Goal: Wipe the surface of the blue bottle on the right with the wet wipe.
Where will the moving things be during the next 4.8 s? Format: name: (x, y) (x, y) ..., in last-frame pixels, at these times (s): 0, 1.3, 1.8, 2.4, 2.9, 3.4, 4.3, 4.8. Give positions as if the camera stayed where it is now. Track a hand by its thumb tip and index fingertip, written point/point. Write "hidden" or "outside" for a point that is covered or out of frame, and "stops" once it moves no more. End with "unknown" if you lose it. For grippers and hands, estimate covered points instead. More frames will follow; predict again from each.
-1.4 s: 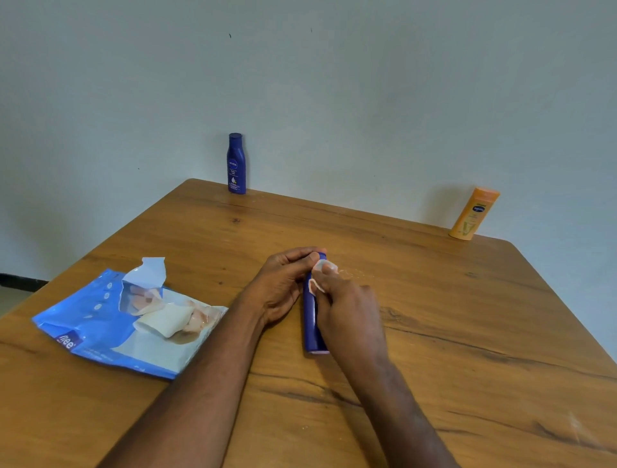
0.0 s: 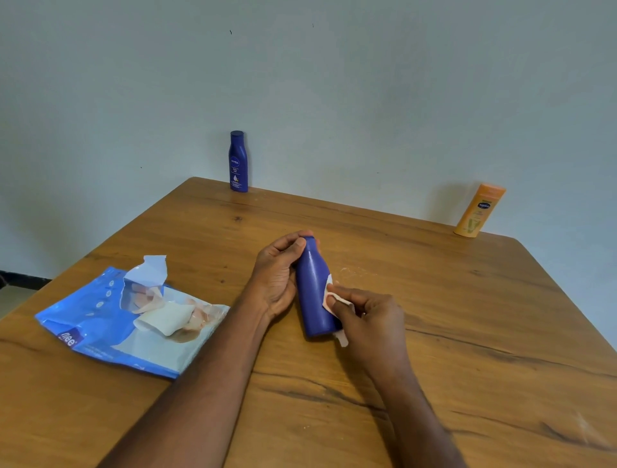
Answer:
plain dark blue bottle: (314, 288) (320, 275) (332, 293) (327, 301) (324, 306) (325, 313) (322, 307) (332, 301)
white wet wipe: (335, 301) (345, 286) (356, 284) (379, 300) (325, 279) (317, 295) (331, 280) (358, 312)
left hand: (304, 242)/(310, 235) (296, 236)/(307, 236) (311, 242)/(316, 251) (314, 250)/(322, 262) (322, 258)/(327, 266) (320, 257)/(326, 268) (320, 255)/(328, 263) (318, 252)/(325, 260)
right hand: (332, 298)/(331, 283) (341, 302)/(345, 277) (356, 295)/(357, 274) (401, 280)/(390, 276) (335, 296)/(334, 270) (326, 311)/(316, 280) (336, 291)/(335, 270) (368, 313)/(363, 296)

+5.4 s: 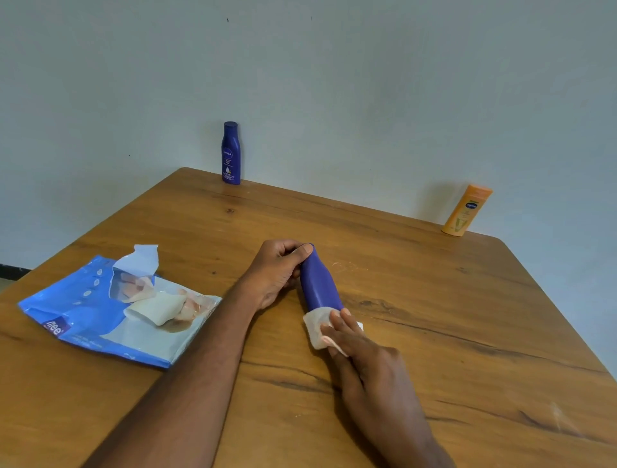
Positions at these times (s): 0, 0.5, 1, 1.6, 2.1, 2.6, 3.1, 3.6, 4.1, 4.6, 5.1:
plain dark blue bottle: (320, 291) (316, 278) (315, 300) (315, 301) (319, 293) (318, 279) (308, 305) (317, 299) (316, 273) (340, 271) (337, 267)
white wet wipe: (324, 326) (315, 298) (318, 260) (325, 267) (327, 304) (312, 301) (313, 266) (329, 308) (313, 296) (366, 304) (363, 279)
left hand: (310, 245)/(317, 252) (311, 246)/(318, 254) (313, 249)/(322, 258) (311, 250)/(320, 262) (310, 250)/(321, 255) (310, 252)/(321, 257) (310, 250)/(319, 260) (311, 251)/(323, 258) (309, 252)/(321, 257) (305, 248)/(319, 239) (342, 285)/(351, 236)
right hand: (332, 350)/(319, 321) (321, 318)/(309, 284) (324, 262)/(311, 266) (328, 275)/(317, 273) (333, 321)/(326, 292) (302, 319)/(293, 285) (315, 276)/(307, 259) (332, 320)/(327, 295) (294, 310)/(285, 280) (387, 288)/(370, 276) (382, 274)/(361, 266)

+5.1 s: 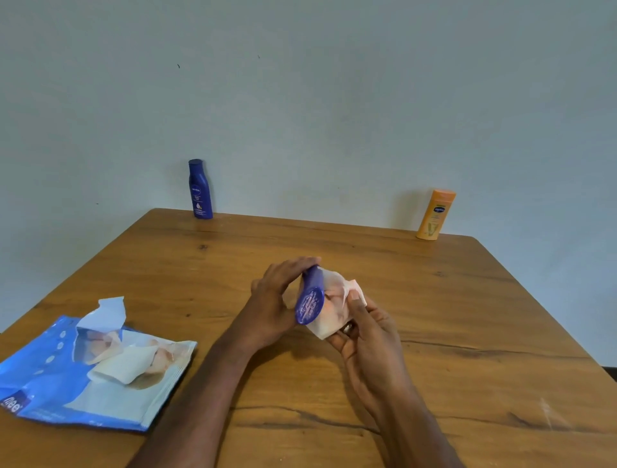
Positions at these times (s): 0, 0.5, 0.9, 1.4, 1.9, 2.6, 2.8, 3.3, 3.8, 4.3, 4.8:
plain dark blue bottle: (310, 292) (299, 276) (305, 275) (302, 288) (306, 286) (305, 281) (310, 284) (303, 287) (311, 288) (305, 289) (314, 291)
white wet wipe: (335, 302) (365, 299) (347, 307) (328, 281) (332, 279) (377, 300) (364, 276) (330, 281) (345, 284) (320, 281) (343, 284)
left hand: (319, 309)/(320, 259) (326, 293)/(317, 259) (317, 288)/(311, 261) (317, 297)/(321, 272) (316, 298)/(318, 269) (311, 293)/(309, 264) (314, 298)/(315, 268) (314, 300)/(315, 269) (315, 300)/(318, 273) (319, 299)/(322, 281) (317, 299)/(322, 277)
right hand: (353, 294)/(333, 289) (372, 291)/(362, 287) (359, 297)/(359, 288) (333, 310)/(329, 286) (339, 314)/(338, 285) (394, 296)/(391, 277) (373, 293)/(373, 270) (334, 302)/(336, 283) (348, 295)/(345, 286) (328, 297)/(325, 283) (348, 294)/(344, 287)

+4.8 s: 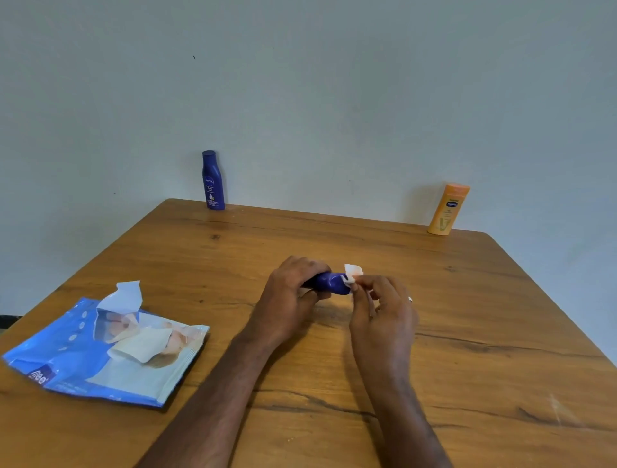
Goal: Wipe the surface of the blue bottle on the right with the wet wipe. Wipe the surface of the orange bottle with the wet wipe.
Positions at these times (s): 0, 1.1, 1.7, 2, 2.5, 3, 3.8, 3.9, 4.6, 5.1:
plain dark blue bottle: (323, 282) (324, 269) (322, 212) (320, 206) (324, 198) stops
white wet wipe: (353, 274) (346, 288) (373, 230) (374, 230) (365, 228) (389, 227) (493, 247) (493, 247) (440, 253) (382, 263)
orange Vaseline bottle: (448, 208) (448, 208) (448, 208) (448, 208) (448, 208) (448, 208) (451, 209) (450, 209) (393, 287) (335, 282)
left hand: (326, 289)/(331, 268) (328, 294)/(314, 257) (326, 227)/(316, 206) (319, 218)/(315, 199) (320, 211)/(316, 193) (332, 208)/(324, 197) (455, 209)/(436, 196) (456, 210)/(439, 199) (403, 275)/(399, 273) (326, 254)/(347, 261)
right hand: (357, 285)/(353, 278) (350, 288)/(346, 283) (367, 230)/(372, 224) (373, 233)/(375, 220) (380, 226)/(372, 220) (401, 232)/(399, 218) (503, 255)/(507, 250) (509, 254)/(509, 250) (453, 246)/(448, 244) (398, 256)/(389, 250)

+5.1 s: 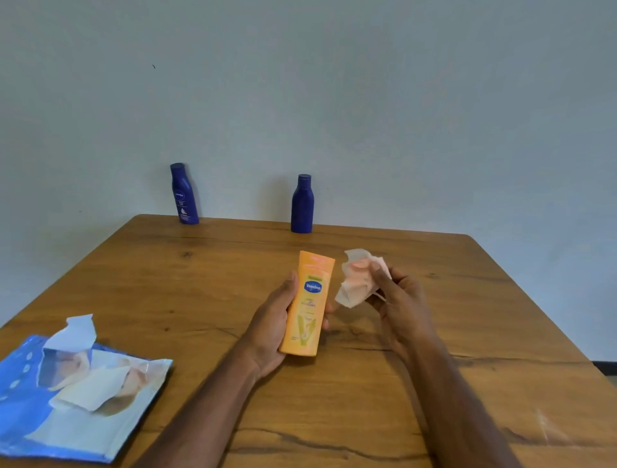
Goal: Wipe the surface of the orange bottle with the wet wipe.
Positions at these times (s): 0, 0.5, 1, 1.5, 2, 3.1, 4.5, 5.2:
white wet wipe: (360, 277) (358, 266) (366, 274) (338, 274) (340, 276) (354, 258) (314, 271) (324, 267)
orange Vaseline bottle: (308, 304) (323, 290) (320, 290) (316, 296) (318, 298) (326, 296) (313, 323) (315, 318)
left hand: (297, 274)/(322, 278) (332, 303)/(322, 260) (327, 309)/(318, 261) (327, 310)/(322, 261) (327, 314)/(324, 266) (334, 315)/(332, 265) (314, 281)/(335, 284) (313, 283)/(337, 282)
right hand: (375, 270)/(366, 263) (366, 267)/(362, 248) (380, 266)/(375, 252) (345, 288)/(339, 270) (344, 289)/(339, 277) (366, 265)/(360, 247) (328, 286)/(326, 269) (337, 281)/(336, 267)

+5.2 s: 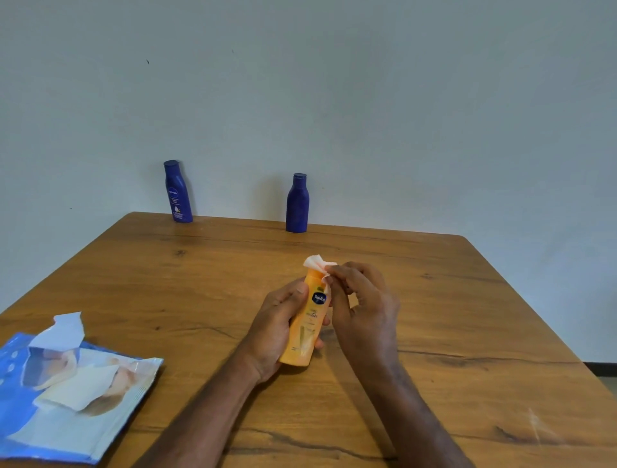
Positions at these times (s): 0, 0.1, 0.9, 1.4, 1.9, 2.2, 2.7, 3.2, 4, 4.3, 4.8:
white wet wipe: (318, 265) (307, 268) (316, 263) (352, 270) (333, 264) (326, 269) (320, 271) (319, 271) (304, 266) (326, 274) (339, 274)
orange Vaseline bottle: (308, 317) (309, 326) (312, 324) (296, 307) (308, 315) (300, 318) (313, 321) (312, 325) (311, 332) (312, 320) (311, 312)
left hand: (307, 281)/(331, 281) (314, 283)/(335, 284) (315, 281)/(336, 283) (287, 276)/(322, 279) (328, 298)/(315, 268) (319, 286)/(293, 259) (318, 298)/(312, 262) (318, 299)/(314, 268) (318, 299)/(322, 280) (317, 297)/(311, 267) (331, 297)/(315, 266)
right hand: (331, 279)/(330, 266) (320, 281)/(319, 267) (324, 278)/(325, 266) (360, 276)/(363, 261) (340, 281)/(334, 264) (334, 282)/(333, 263) (327, 286)/(326, 267) (327, 282)/(327, 270) (312, 282)/(313, 272) (333, 280)/(332, 268) (344, 279)/(343, 261)

